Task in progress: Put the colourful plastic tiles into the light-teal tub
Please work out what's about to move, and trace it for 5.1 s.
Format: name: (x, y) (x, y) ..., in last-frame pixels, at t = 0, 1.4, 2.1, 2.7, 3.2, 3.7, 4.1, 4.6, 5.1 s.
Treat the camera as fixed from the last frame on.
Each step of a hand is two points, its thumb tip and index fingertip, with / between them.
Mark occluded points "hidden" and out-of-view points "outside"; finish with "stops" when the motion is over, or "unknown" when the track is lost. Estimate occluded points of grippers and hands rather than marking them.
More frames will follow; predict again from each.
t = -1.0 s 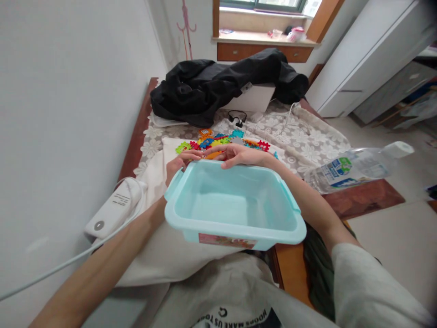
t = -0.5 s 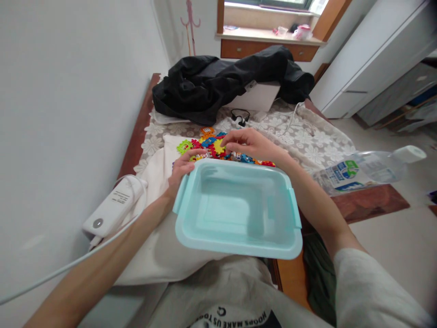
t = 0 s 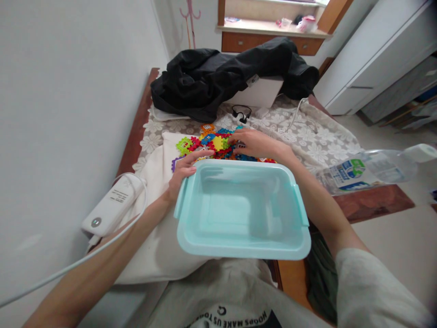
lime green window tile: hidden (238, 132) (231, 202) (236, 215) stops
solid grey tile: hidden hidden (268, 213) (251, 209) stops
solid orange tile: hidden hidden hidden (239, 149) (239, 139) (212, 210) stops
orange tile with white window: hidden hidden hidden hidden hidden hidden (232, 155) (237, 148) (241, 174)
left hand: (197, 170)/(212, 156) (187, 163)/(212, 164) (191, 164)/(212, 165) stops
right hand: (233, 152)/(224, 144) (238, 135)/(235, 134) (239, 147)/(228, 148) (238, 151)/(233, 150) (240, 135)/(235, 138) (233, 152)/(225, 136) (235, 156)/(230, 152) (239, 147)/(235, 145) (250, 138)/(237, 129)

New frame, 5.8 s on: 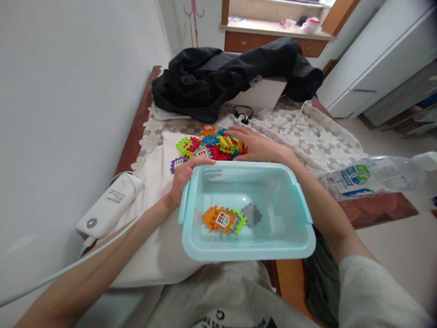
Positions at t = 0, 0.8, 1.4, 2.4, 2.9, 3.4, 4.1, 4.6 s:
lime green window tile: (229, 146) (229, 141) (213, 224) stops
solid yellow tile: (225, 141) (239, 134) (227, 199) stops
solid orange tile: hidden hidden (256, 143) (249, 171) (242, 212) stops
solid teal tile: hidden hidden hidden hidden (255, 146) (255, 138) (236, 182) (232, 193)
right hand: (233, 160)/(222, 136) (239, 137)/(231, 129) (247, 134)/(244, 130) (244, 146)/(240, 147) (253, 156)/(248, 145) (246, 145)/(245, 138) (227, 196)/(220, 183) (226, 209)/(223, 195)

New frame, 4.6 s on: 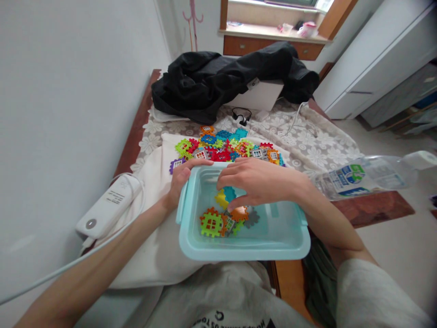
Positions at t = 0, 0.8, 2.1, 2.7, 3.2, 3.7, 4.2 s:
solid teal tile: (230, 193) (213, 201) stops
grey frame tile: hidden hidden hidden (251, 150) (238, 142) (233, 195) (233, 195)
right hand: (225, 208)/(222, 196) (249, 161)/(246, 152) (242, 159)/(237, 146) (249, 148)/(243, 148) (242, 144)/(242, 141) (234, 146)/(229, 143) (242, 150)/(236, 146)

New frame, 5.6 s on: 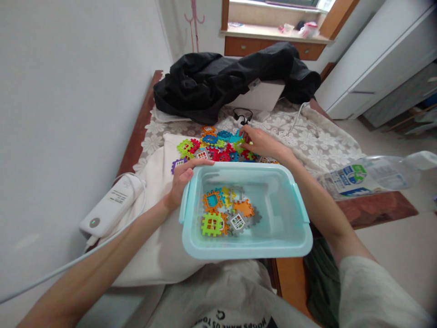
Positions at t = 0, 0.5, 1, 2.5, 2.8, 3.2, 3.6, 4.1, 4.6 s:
lime green window tile: (240, 144) (241, 142) (234, 198) stops
red window tile: hidden hidden (221, 155) (221, 155) (221, 152) (238, 142) (231, 213) stops
right hand: (242, 145)/(238, 139) (244, 141)/(237, 131) (234, 156)/(232, 152) (229, 159)/(224, 157) (231, 153)/(231, 154) (244, 134)/(247, 132) (227, 159)/(220, 146) (233, 161)/(228, 158) (231, 163)/(224, 154)

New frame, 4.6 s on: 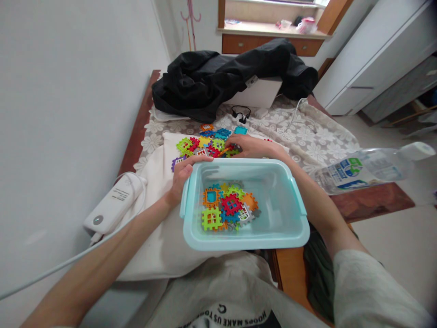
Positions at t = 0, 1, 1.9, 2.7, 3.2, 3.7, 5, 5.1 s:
orange tile with white window: (231, 150) (234, 188) (234, 188) (234, 188) hidden hidden hidden hidden
solid teal tile: hidden hidden (231, 144) (246, 143) (234, 179) (235, 179) (256, 195) (256, 195)
red window tile: hidden hidden hidden (252, 125) (230, 187) stops
right hand: (230, 160)/(223, 151) (232, 147)/(226, 134) (232, 150)/(224, 144) (243, 137)/(243, 127) (225, 171)/(218, 172) (224, 169)/(219, 175) (233, 146)/(226, 136) (235, 155)/(230, 142)

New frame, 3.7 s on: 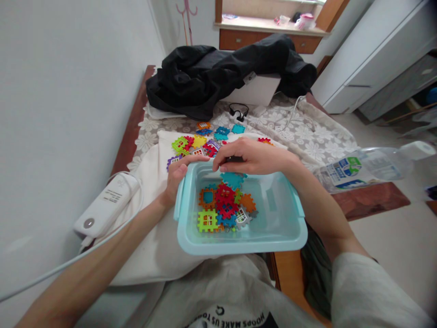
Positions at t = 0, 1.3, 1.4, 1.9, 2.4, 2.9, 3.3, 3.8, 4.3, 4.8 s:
solid teal tile: (233, 179) (254, 196) stops
lime green tile: hidden hidden hidden hidden (222, 153) (222, 153) (224, 154) (229, 140) (223, 188) hidden
red window tile: hidden hidden (235, 145) (236, 144) (233, 145) (231, 146) (232, 149) (237, 136) (226, 159) (208, 194)
right hand: (221, 170)/(215, 176) (230, 145)/(223, 135) (233, 154)/(228, 141) (234, 153)/(229, 148) (228, 152)/(225, 151) (226, 157)/(224, 152) (229, 162)/(219, 153) (232, 146)/(226, 138) (240, 155)/(224, 144) (242, 154)/(236, 148)

